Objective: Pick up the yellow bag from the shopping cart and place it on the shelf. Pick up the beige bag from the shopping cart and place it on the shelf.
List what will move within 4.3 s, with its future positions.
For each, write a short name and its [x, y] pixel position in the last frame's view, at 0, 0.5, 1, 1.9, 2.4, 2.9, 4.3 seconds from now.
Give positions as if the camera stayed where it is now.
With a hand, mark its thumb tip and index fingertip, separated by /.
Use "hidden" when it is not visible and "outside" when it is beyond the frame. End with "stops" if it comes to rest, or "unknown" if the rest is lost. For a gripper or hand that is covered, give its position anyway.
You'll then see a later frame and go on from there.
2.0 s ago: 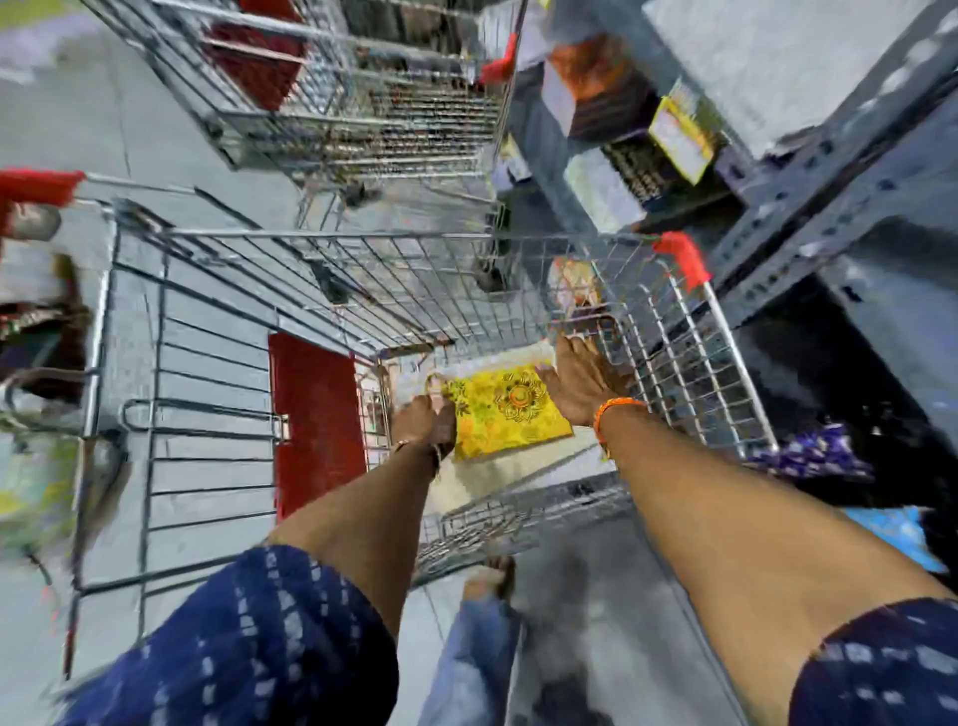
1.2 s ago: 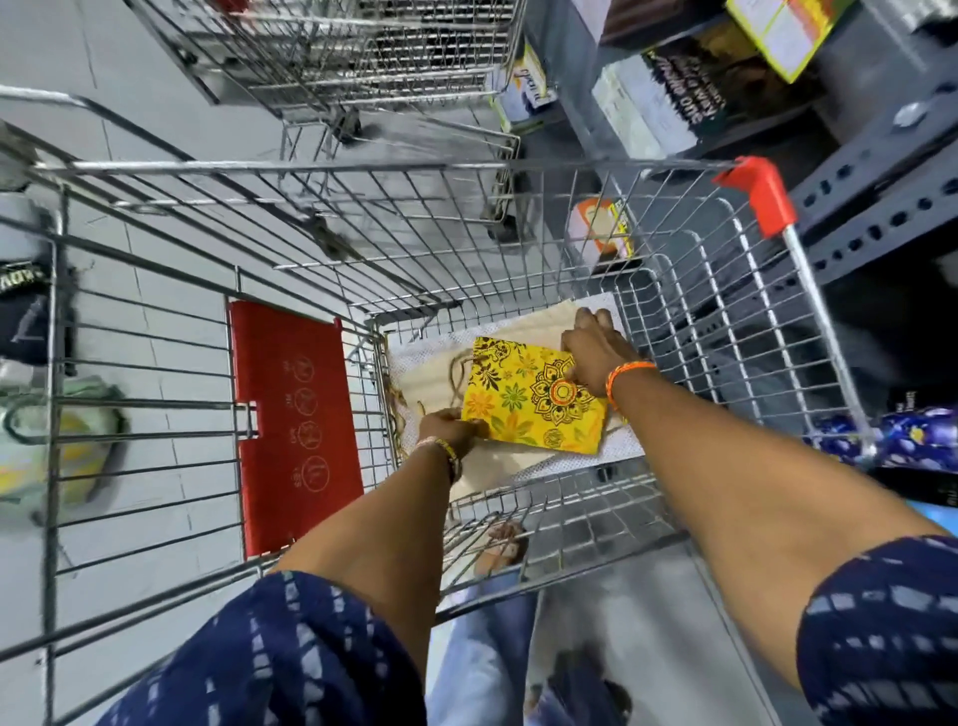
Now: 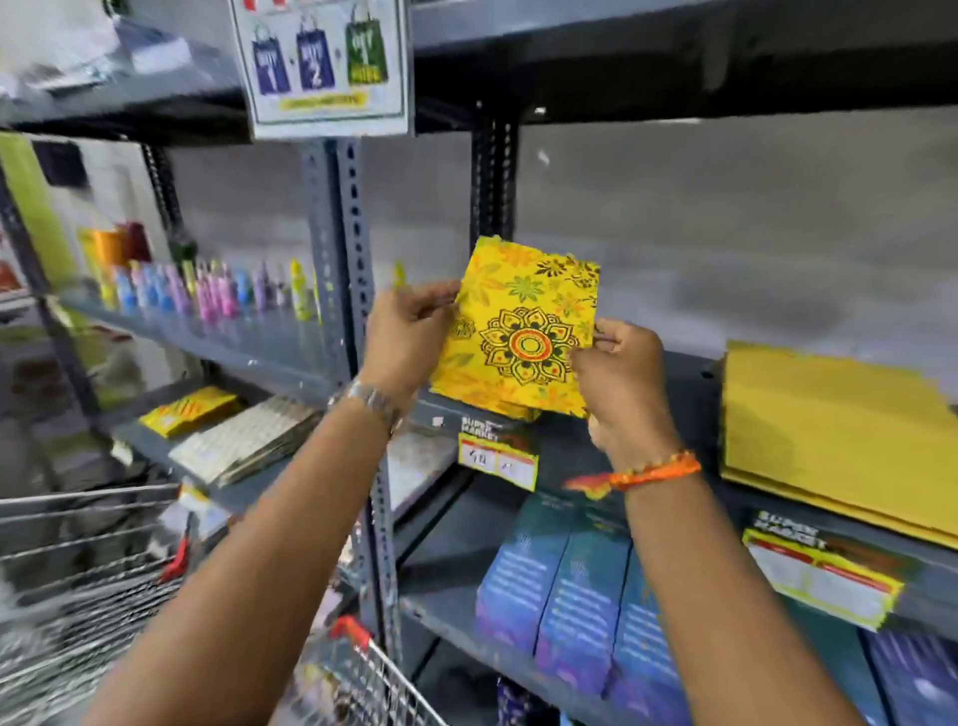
yellow floral paper bag: [518, 326] [513, 343] [512, 348] hidden hidden hidden hidden
beige textured paper bag: outside outside outside outside outside outside [596, 475]
left hand: [453, 313]/[471, 287] [459, 338]/[475, 331] [460, 337]/[476, 328] outside outside outside [473, 436]/[473, 416]
right hand: [568, 361]/[557, 348] [552, 356]/[564, 349] [542, 355]/[559, 358] [283, 701]/[260, 697] outside outside [719, 459]/[704, 440]

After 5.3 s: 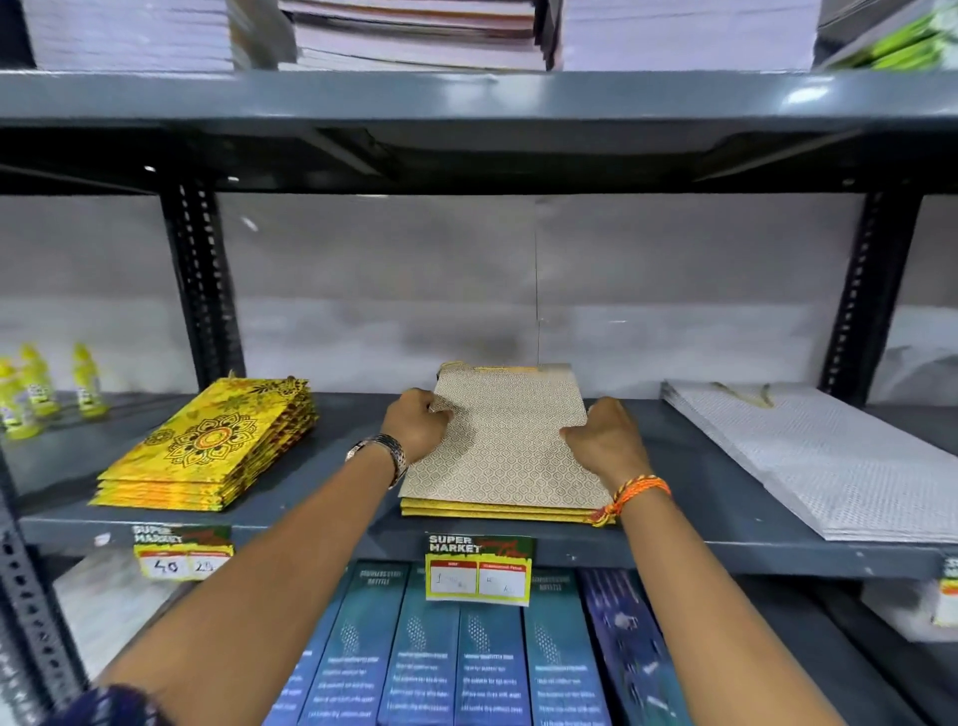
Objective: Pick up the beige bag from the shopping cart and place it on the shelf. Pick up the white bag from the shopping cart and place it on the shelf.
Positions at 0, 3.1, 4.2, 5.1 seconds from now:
beige textured paper bag: [506, 434] hidden hidden [529, 438]
white dotted paper bag: hidden outside [428, 476] [843, 441]
left hand: [449, 412]/[451, 420] outside [293, 505]/[267, 440] [734, 421]/[717, 414]
right hand: [573, 438]/[582, 442] outside [591, 452]/[580, 435] [941, 421]/[941, 427]

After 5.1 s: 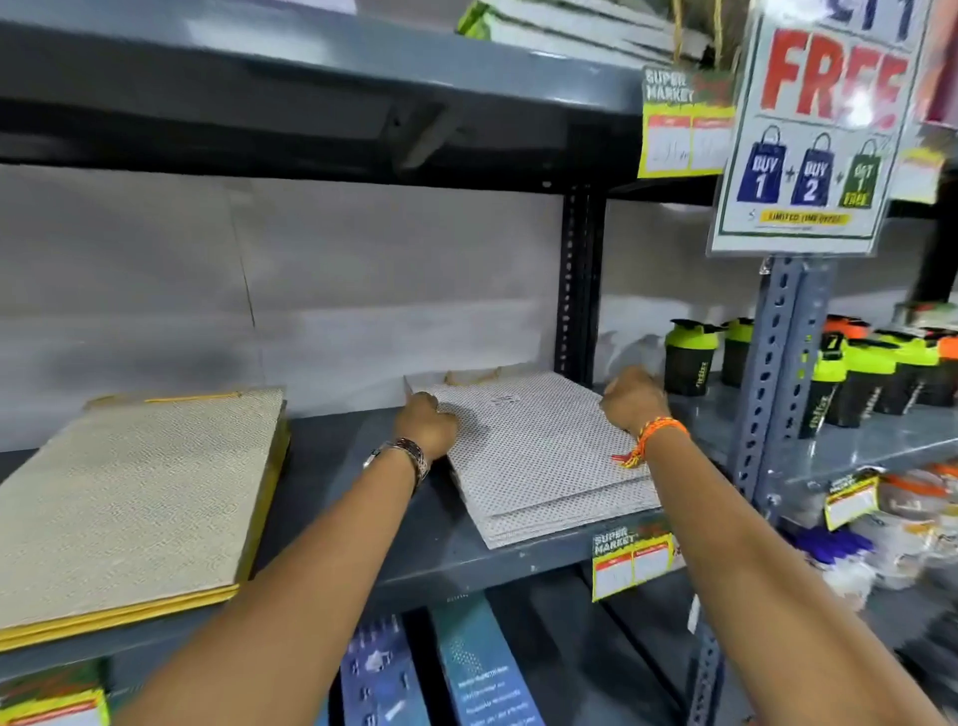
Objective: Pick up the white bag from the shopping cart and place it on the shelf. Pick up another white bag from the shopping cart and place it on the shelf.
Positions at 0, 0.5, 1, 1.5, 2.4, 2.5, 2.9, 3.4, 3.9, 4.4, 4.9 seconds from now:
white dotted paper bag: hidden hidden hidden hidden hidden hidden hidden hidden hidden outside [376, 427]
left hand: [445, 425]/[438, 418] [467, 437]/[459, 424] [429, 389]/[397, 362] outside unknown
right hand: [611, 399]/[612, 404] [622, 415]/[621, 411] [529, 345]/[546, 354] outside unknown

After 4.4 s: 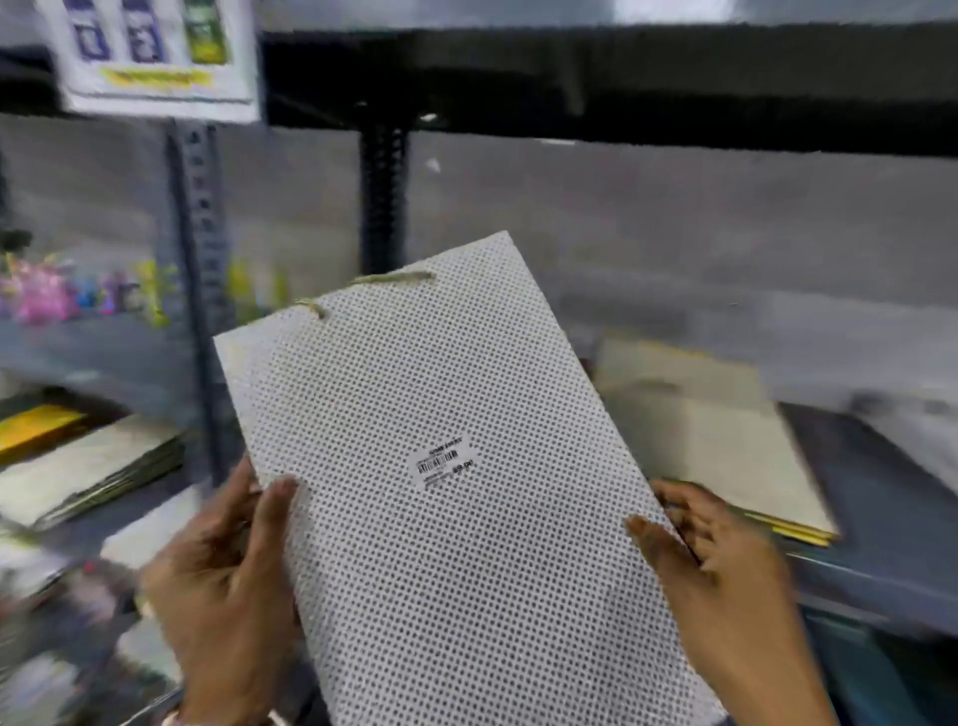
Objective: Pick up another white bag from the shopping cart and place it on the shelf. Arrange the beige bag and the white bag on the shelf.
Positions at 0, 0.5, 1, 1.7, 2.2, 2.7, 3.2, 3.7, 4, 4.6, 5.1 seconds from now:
beige textured paper bag: [707, 431] [707, 431] [707, 431] [707, 431] [707, 431] [707, 431] [682, 419] [680, 421] [690, 417] [682, 417] [682, 417]
white dotted paper bag: [464, 509] outside outside outside outside outside outside outside outside outside outside
left hand: [280, 482]/[266, 450] [860, 385]/[863, 355] outside outside outside [733, 446]/[621, 338] [612, 511]/[618, 429] [613, 505]/[616, 438] [617, 503]/[615, 437] outside outside
right hand: [625, 523]/[619, 492] outside outside outside outside [832, 442]/[823, 436] [730, 465]/[754, 429] [719, 468]/[755, 421] [732, 466]/[739, 435] outside outside

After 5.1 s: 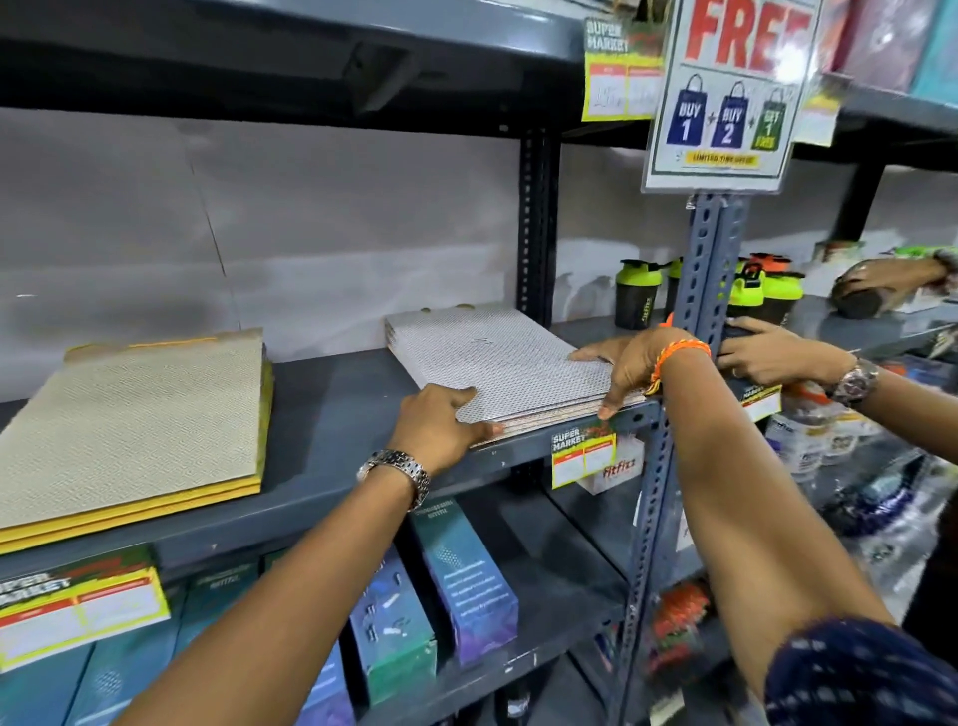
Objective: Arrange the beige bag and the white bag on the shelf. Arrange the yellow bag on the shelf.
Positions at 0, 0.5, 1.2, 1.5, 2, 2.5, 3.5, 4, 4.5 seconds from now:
white dotted paper bag: [506, 359] [501, 360] [343, 366] hidden hidden hidden hidden hidden hidden
left hand: [503, 425]/[472, 388] [508, 420]/[464, 372] outside outside outside outside outside outside outside
right hand: [603, 418]/[569, 356] [609, 419]/[575, 354] outside outside outside outside outside outside outside

